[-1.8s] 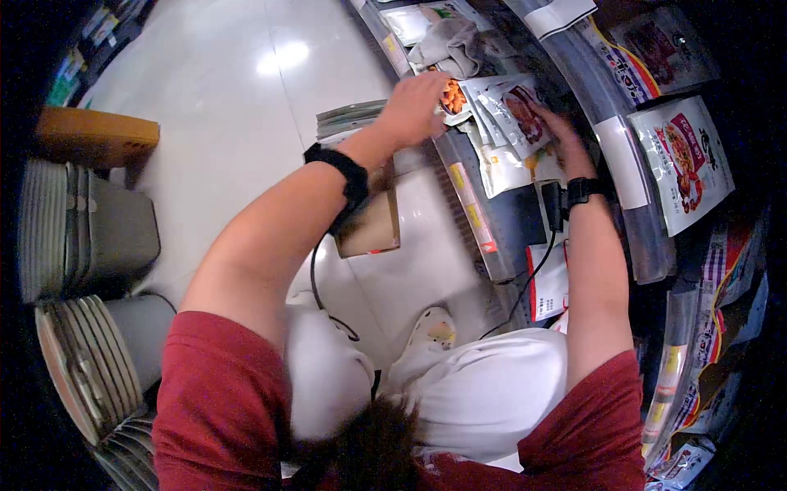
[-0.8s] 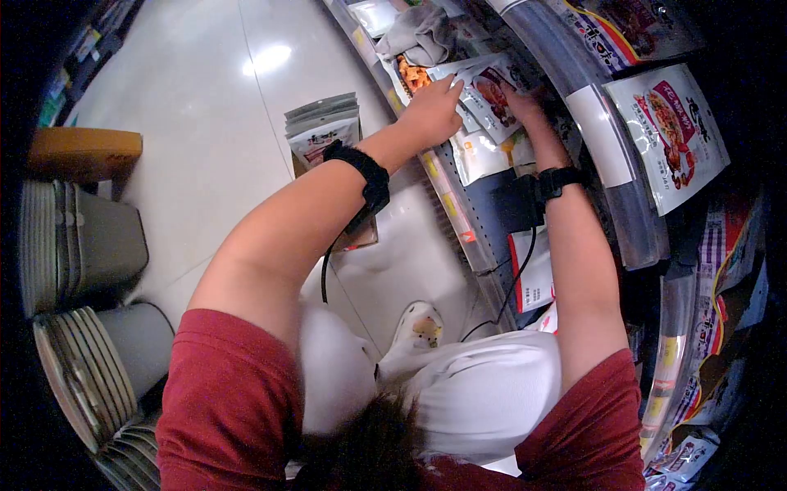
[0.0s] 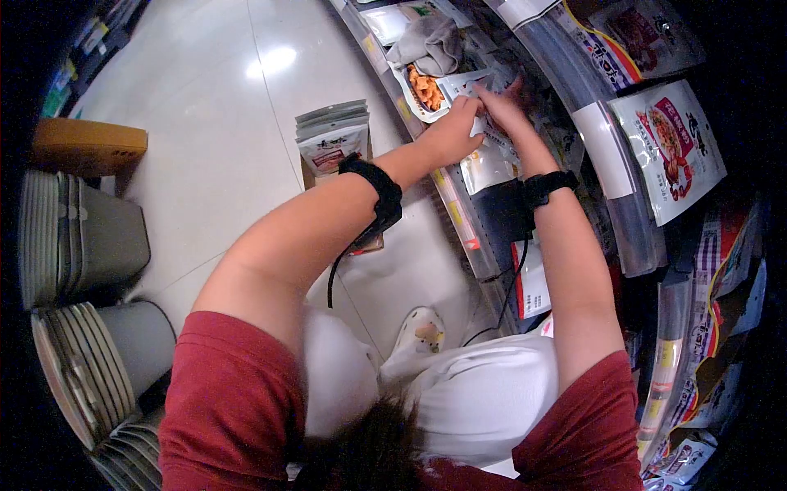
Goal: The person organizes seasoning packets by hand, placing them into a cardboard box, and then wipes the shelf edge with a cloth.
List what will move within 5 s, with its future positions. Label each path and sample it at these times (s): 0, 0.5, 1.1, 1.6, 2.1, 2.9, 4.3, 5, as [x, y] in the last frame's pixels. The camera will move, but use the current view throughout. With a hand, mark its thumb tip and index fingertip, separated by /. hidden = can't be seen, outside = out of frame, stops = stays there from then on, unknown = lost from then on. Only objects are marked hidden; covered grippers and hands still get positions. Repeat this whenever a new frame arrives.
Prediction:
white and red seasoning packet: [496, 104] [507, 123] [398, 91] [352, 126] [331, 142] [334, 158] [337, 163] [342, 167]
open cardboard box: [359, 236] [359, 236] [359, 236] [359, 236] [359, 236] [359, 236] [359, 236] [324, 201]
left hand: [483, 135]/[482, 105] [488, 144]/[485, 110] [377, 103]/[353, 79] [330, 140]/[310, 133] [306, 149]/[296, 151] [298, 155]/[290, 153] [308, 163]/[298, 159] [320, 183]/[308, 181]
right hand: [470, 75]/[515, 72] [502, 85]/[529, 80] [409, 66]/[457, 33] [366, 113]/[384, 82] [351, 123]/[363, 114] [363, 143]/[371, 135] [369, 145]/[368, 137] [349, 210]/[335, 188]

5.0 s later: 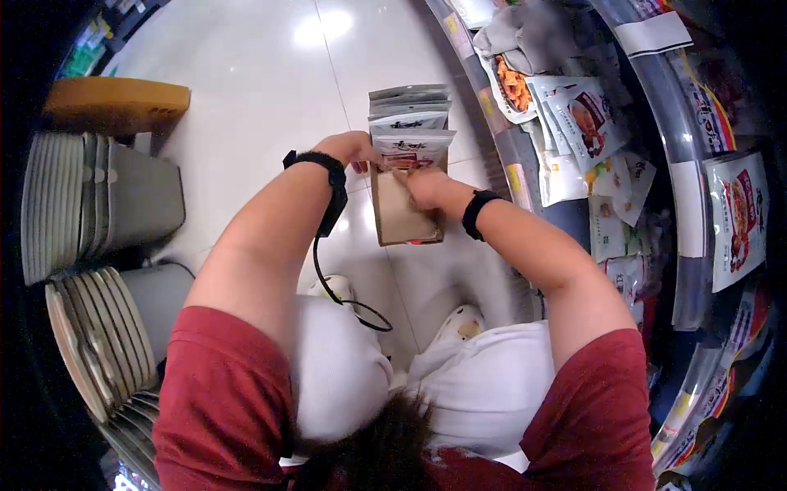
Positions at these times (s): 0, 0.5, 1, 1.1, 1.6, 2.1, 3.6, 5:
white and red seasoning packet: [412, 151] [409, 141] [408, 135] stops
open cardboard box: [405, 196] [406, 197] [404, 195] [397, 193] [401, 192] [402, 190] [404, 181] [420, 226]
left hand: [387, 165]/[372, 161] [380, 168]/[371, 174] [375, 158]/[362, 165] [364, 160]/[360, 168] [373, 164]/[367, 175] [371, 166]/[363, 176] [379, 128]/[378, 87] [542, 133]/[547, 88]
right hand: [413, 198]/[400, 171] [407, 169]/[397, 159] [391, 167]/[380, 146] [391, 166]/[381, 144] [377, 162]/[378, 152] [376, 164]/[378, 159] [468, 134]/[464, 126] [613, 101]/[609, 99]

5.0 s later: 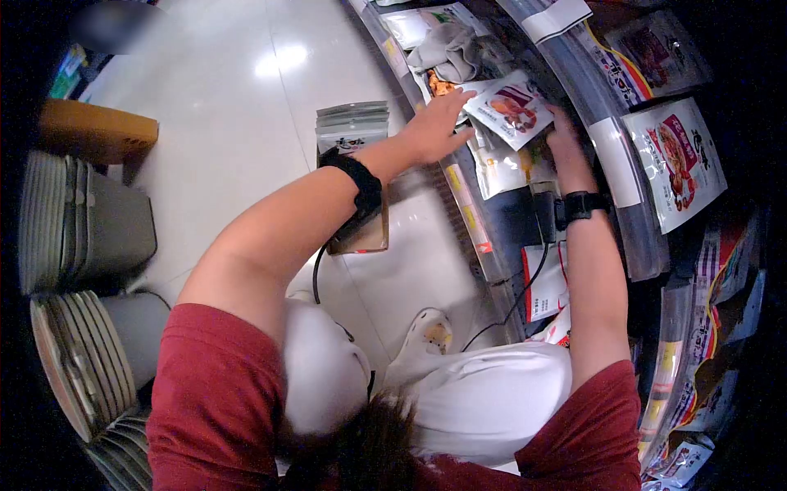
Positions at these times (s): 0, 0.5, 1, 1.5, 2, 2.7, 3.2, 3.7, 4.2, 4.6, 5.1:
white and red seasoning packet: [510, 109] [428, 96] [357, 138] [353, 150] [350, 158] [350, 166] [344, 166] [355, 162] [353, 153] [353, 150] [348, 144]
open cardboard box: [365, 222] [365, 222] [365, 222] [365, 222] [365, 222] [365, 222] [365, 222] [348, 196] stops
left hand: [469, 130]/[470, 89] [387, 85]/[383, 79] [326, 130]/[313, 129] [320, 144]/[310, 139] [319, 154]/[309, 148] [318, 161]/[312, 152] [325, 162]/[314, 152] [328, 169]/[317, 115] [327, 160]/[321, 114] [326, 157]/[318, 112] [325, 157]/[313, 108]
right hand: [546, 95]/[543, 95] [448, 67]/[448, 59] [381, 125]/[391, 122] [384, 137]/[391, 135] [377, 153]/[383, 146] [379, 158]/[384, 145] [367, 147]/[365, 133] [361, 203]/[354, 188] [354, 196]/[342, 173] [352, 188]/[343, 175] [354, 171]/[348, 162]

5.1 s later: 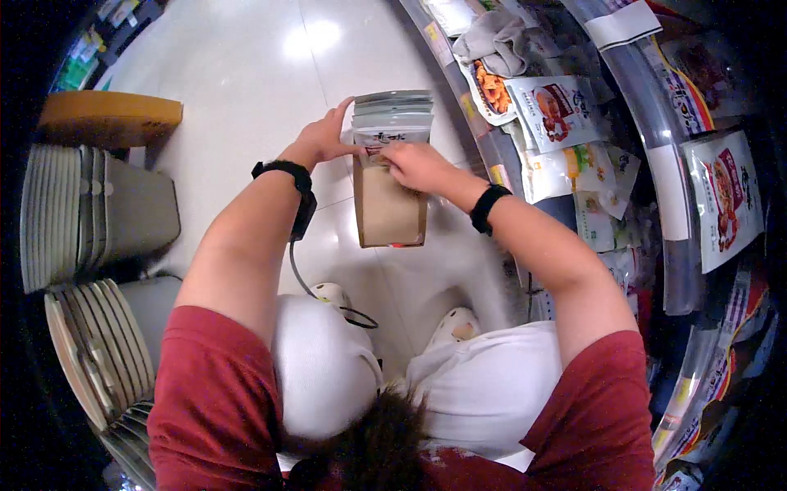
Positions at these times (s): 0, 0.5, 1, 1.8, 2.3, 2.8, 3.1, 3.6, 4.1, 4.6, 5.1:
white and red seasoning packet: [391, 140] [402, 174] [402, 174] [402, 174] [402, 174] [402, 174] [402, 174] hidden hidden hidden hidden
white and red seasoning packet: [556, 112] [566, 112] [556, 112] [547, 85] [469, 68] [395, 119] [391, 124] [391, 143] [389, 147] stops
left hand: [362, 147]/[350, 94] [374, 111]/[368, 73] [504, 152]/[526, 118] [516, 156]/[534, 118] [429, 101]/[412, 68] [371, 130]/[370, 110] [358, 130]/[353, 112] [355, 142]/[344, 132] [352, 142]/[342, 133] [353, 153]/[340, 143] [354, 150]/[344, 138]
right hand: [393, 165]/[387, 154] [525, 92]/[542, 79] [569, 108]/[606, 107] [558, 90]/[570, 85] [481, 69]/[488, 59] [417, 117]/[427, 103] [416, 122]/[424, 109] [414, 138]/[422, 132] [418, 138]/[429, 131] [417, 154]/[422, 147] [423, 144]/[425, 138]

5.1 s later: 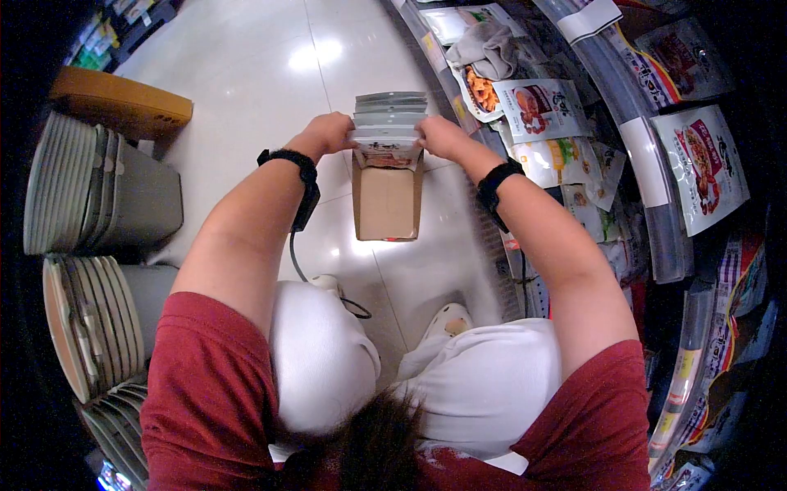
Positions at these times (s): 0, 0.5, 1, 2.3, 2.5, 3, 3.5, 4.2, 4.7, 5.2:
white and red seasoning packet: [541, 109] [541, 109] [541, 109] [539, 104] [544, 103] [542, 75] [527, 72] [438, 64] [431, 58] [441, 76]
white and red seasoning packet: hidden hidden hidden hidden hidden hidden [487, 79] [436, 63] [418, 51] [388, 42]
left hand: [354, 145]/[345, 134] [363, 140]/[346, 136] [370, 131]/[351, 131] [532, 139]/[521, 127] [529, 136]/[522, 125] [465, 86]/[451, 63] [477, 66]/[473, 64] [395, 54]/[398, 56] [385, 42]/[385, 42] [348, 41]/[350, 43]
right hand: [417, 141]/[420, 135] [427, 139]/[429, 135] [440, 101]/[449, 105] [565, 101]/[577, 91] [559, 108]/[566, 100] [572, 66]/[589, 66] [560, 55]/[560, 58] [471, 43]/[474, 42] [467, 49]/[472, 52] [461, 82]/[465, 75]

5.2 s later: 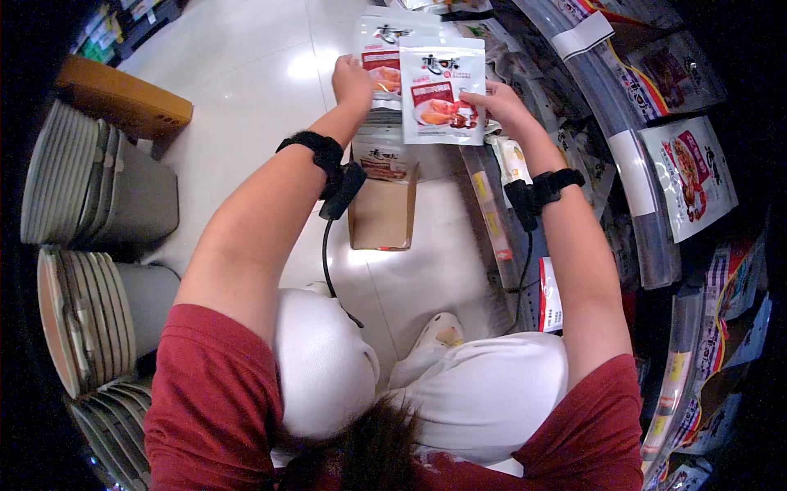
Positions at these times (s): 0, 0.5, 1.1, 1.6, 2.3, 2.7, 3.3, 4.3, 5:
white and red seasoning packet: [443, 91] [407, 134] [389, 160] [390, 176] [389, 166] [390, 167] hidden [391, 157] hidden
white and red seasoning packet: [391, 55] [354, 53] [324, 67] [321, 76] [325, 78] [302, 66] [366, 135] [385, 174] [386, 178]
left hand: [354, 52]/[355, 55] [317, 62]/[318, 63] [290, 74]/[290, 73] [289, 84]/[289, 84] [291, 83]/[289, 83] [272, 74]/[270, 77] [318, 123]/[324, 123] [355, 169]/[360, 165] [360, 200]/[355, 191]
right hand: [460, 96]/[464, 90] [428, 138]/[423, 121] [409, 153]/[410, 153] [406, 174]/[409, 168] [405, 167]/[412, 160] [410, 170]/[420, 160] [373, 168]/[383, 148] [416, 178]/[417, 169] [385, 212]/[378, 209]

